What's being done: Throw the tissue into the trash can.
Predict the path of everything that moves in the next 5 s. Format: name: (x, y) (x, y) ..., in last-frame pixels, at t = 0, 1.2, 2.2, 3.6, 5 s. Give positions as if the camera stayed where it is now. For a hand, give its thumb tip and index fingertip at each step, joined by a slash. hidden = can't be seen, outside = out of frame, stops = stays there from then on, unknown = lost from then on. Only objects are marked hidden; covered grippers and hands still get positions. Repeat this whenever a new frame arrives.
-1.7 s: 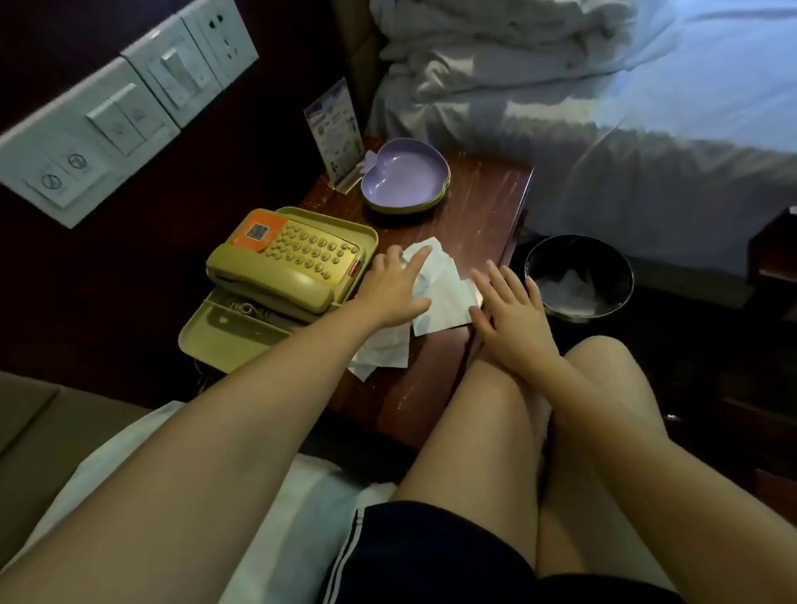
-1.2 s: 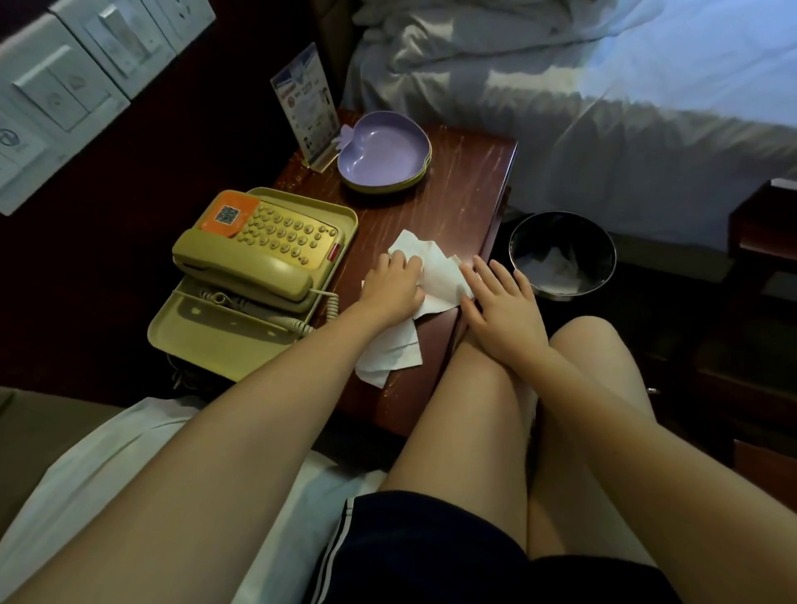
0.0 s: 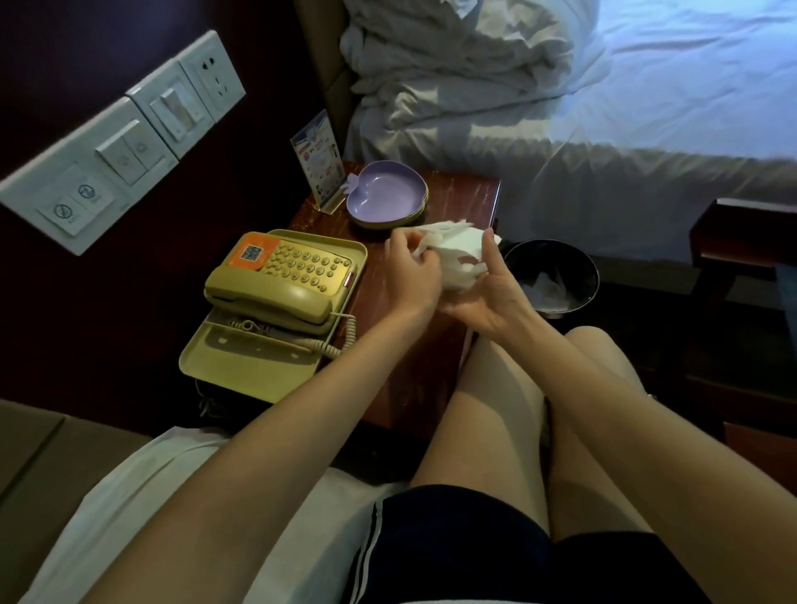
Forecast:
large white tissue: (453, 252) (513, 281) (568, 275) (553, 273) (537, 285)
small white tissue: hidden (457, 275) (549, 285) (543, 277) hidden
left hand: (427, 249)/(423, 240) (460, 281)/(458, 274) (561, 273)/(544, 264) (545, 269)/(541, 275) (518, 244)/(524, 245)
right hand: (471, 216)/(428, 241) (506, 279)/(503, 269) (568, 257)/(556, 261) (563, 261)/(565, 264) (541, 233)/(534, 235)

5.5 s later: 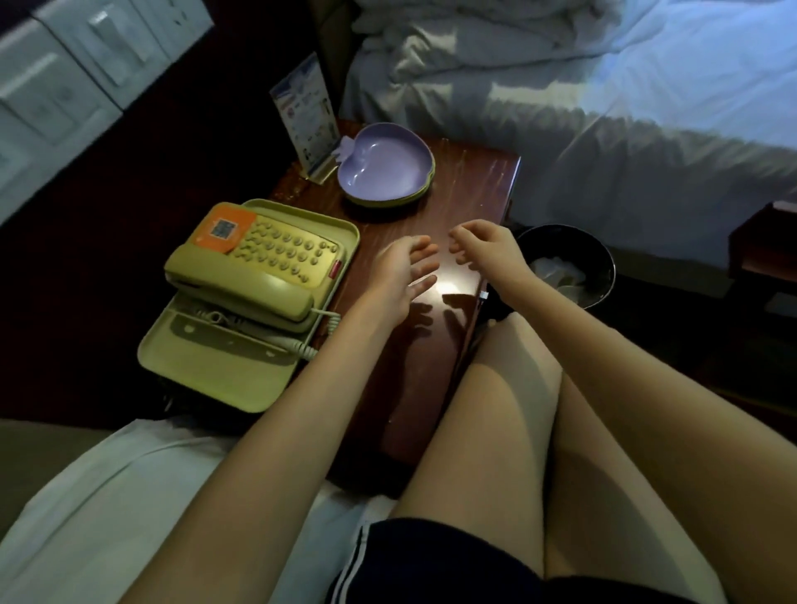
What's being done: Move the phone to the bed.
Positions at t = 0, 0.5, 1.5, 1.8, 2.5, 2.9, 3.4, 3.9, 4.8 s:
yellow telephone with tray: (249, 280) (249, 280) (264, 291) (263, 289) (254, 291) (242, 316) (210, 374) (153, 472) outside
left hand: (419, 241)/(432, 239) (268, 297)/(278, 287) (195, 381)/(171, 360) (192, 381)/(169, 355) (176, 387)/(146, 361) (152, 420)/(122, 391) (100, 495)/(66, 460) outside outside
right hand: (457, 228)/(449, 235) (343, 243)/(347, 236) (290, 242)/(315, 207) (286, 241)/(301, 208) (287, 237)/(301, 202) (282, 264)/(299, 226) (265, 316)/(287, 272) (218, 403)/(248, 350) (101, 555)/(137, 481)

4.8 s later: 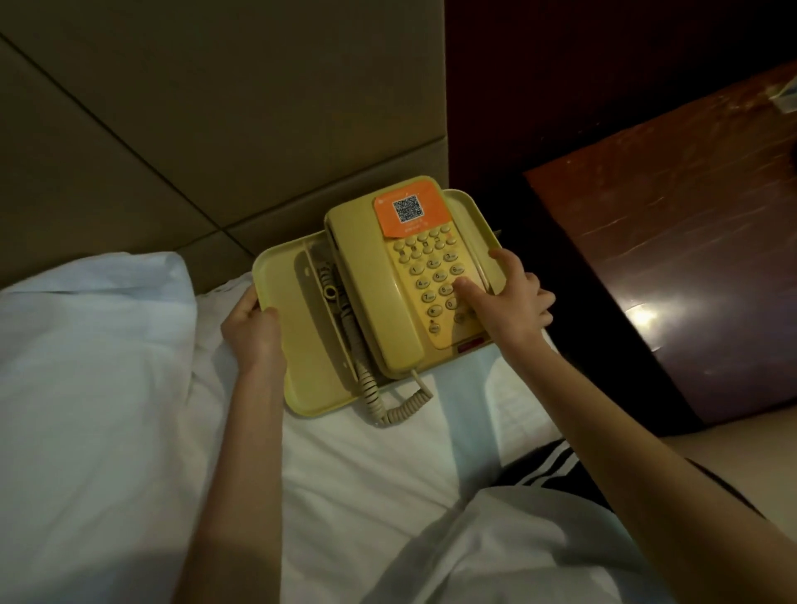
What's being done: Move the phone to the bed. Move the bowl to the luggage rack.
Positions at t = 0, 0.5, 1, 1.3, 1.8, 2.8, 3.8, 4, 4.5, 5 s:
left hand: (275, 317)/(275, 282) (268, 324)/(281, 295) (303, 246)/(297, 236) (401, 198)/(402, 184) (663, 151)/(666, 133) outside outside outside outside outside
right hand: (457, 273)/(490, 247) (444, 275)/(487, 255) (490, 250)/(514, 240) (587, 218)/(579, 221) outside outside outside outside outside outside

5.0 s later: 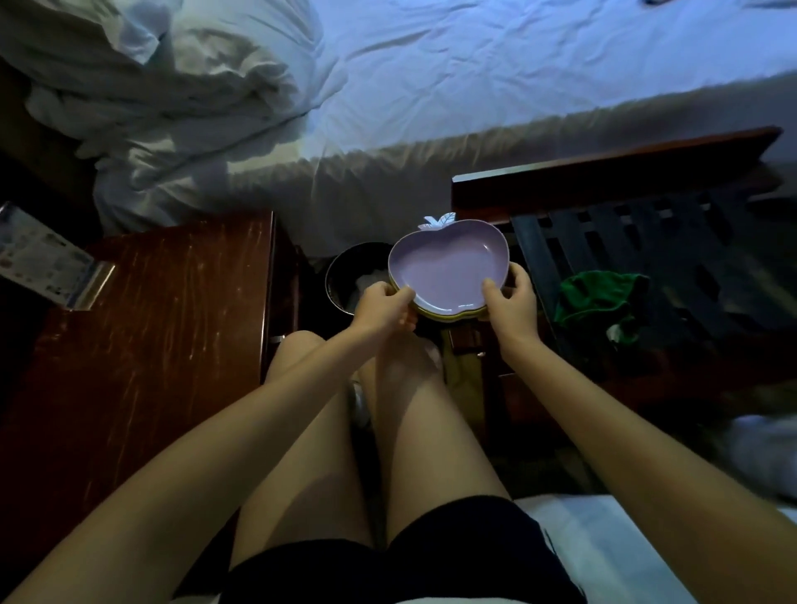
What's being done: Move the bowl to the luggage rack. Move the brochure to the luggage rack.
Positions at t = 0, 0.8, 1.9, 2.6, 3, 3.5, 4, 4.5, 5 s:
purple apple-shaped bowl stack: (448, 266) (547, 224) (555, 220) (547, 221) stops
left hand: (409, 290)/(406, 298) (521, 252)/(516, 240) (530, 244)/(521, 253) (460, 234)/(463, 245) (356, 235)/(365, 243) (212, 241)/(219, 249) (70, 283)/(54, 288) (26, 260)/(23, 266) (28, 255)/(30, 263)
right hand: (486, 277)/(500, 259) (565, 245)/(586, 236) (580, 240)/(598, 239) (487, 225)/(493, 221) (378, 228)/(380, 227) (254, 241)/(258, 238) (182, 257)/(192, 249) (194, 258)/(202, 249) (201, 265)/(204, 252)

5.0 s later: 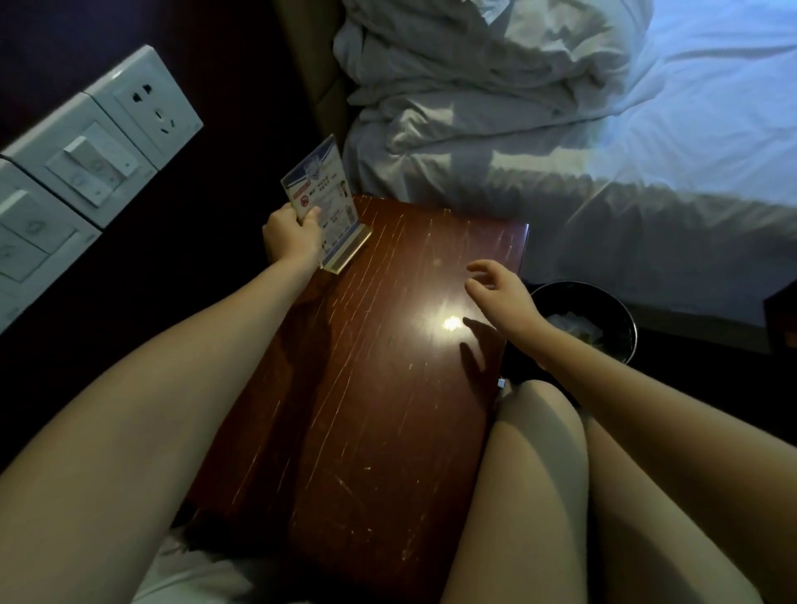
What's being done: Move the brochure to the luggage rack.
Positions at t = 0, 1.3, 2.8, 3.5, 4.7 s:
brochure in acrylic stand: (325, 204) (568, 328) outside outside outside
left hand: (310, 204)/(304, 209) (546, 305)/(544, 296) outside outside outside
right hand: (466, 276)/(466, 258) (595, 334)/(584, 331) outside outside outside

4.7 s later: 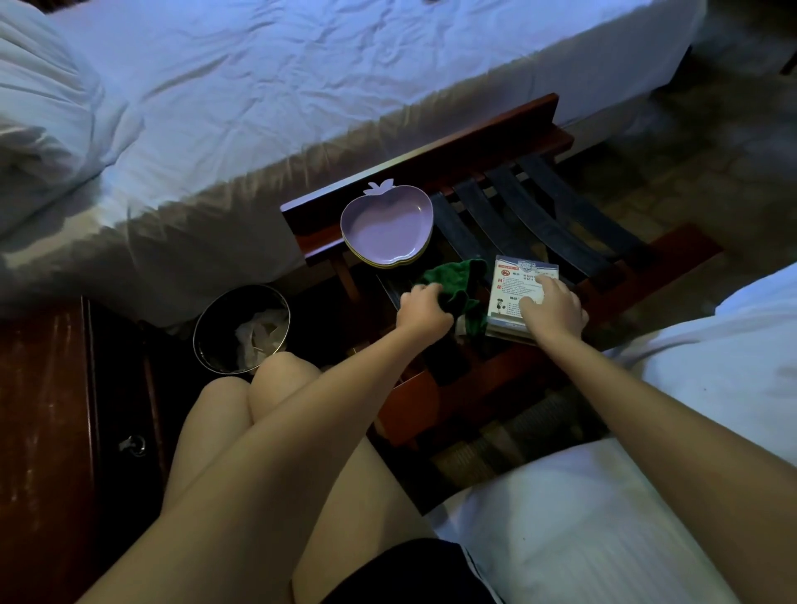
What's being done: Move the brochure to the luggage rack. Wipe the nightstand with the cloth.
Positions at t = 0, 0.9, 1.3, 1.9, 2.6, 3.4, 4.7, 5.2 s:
green cloth: (456, 289) (428, 299) (349, 256) (151, 295) (4, 433) outside outside outside
left hand: (443, 314)/(441, 293) (409, 256)/(415, 261) (296, 224)/(321, 237) outside/(47, 288) outside outside outside outside
right hand: (527, 296)/(538, 274) (438, 293)/(435, 265) (352, 305)/(344, 274) (142, 304)/(143, 304) outside outside outside outside

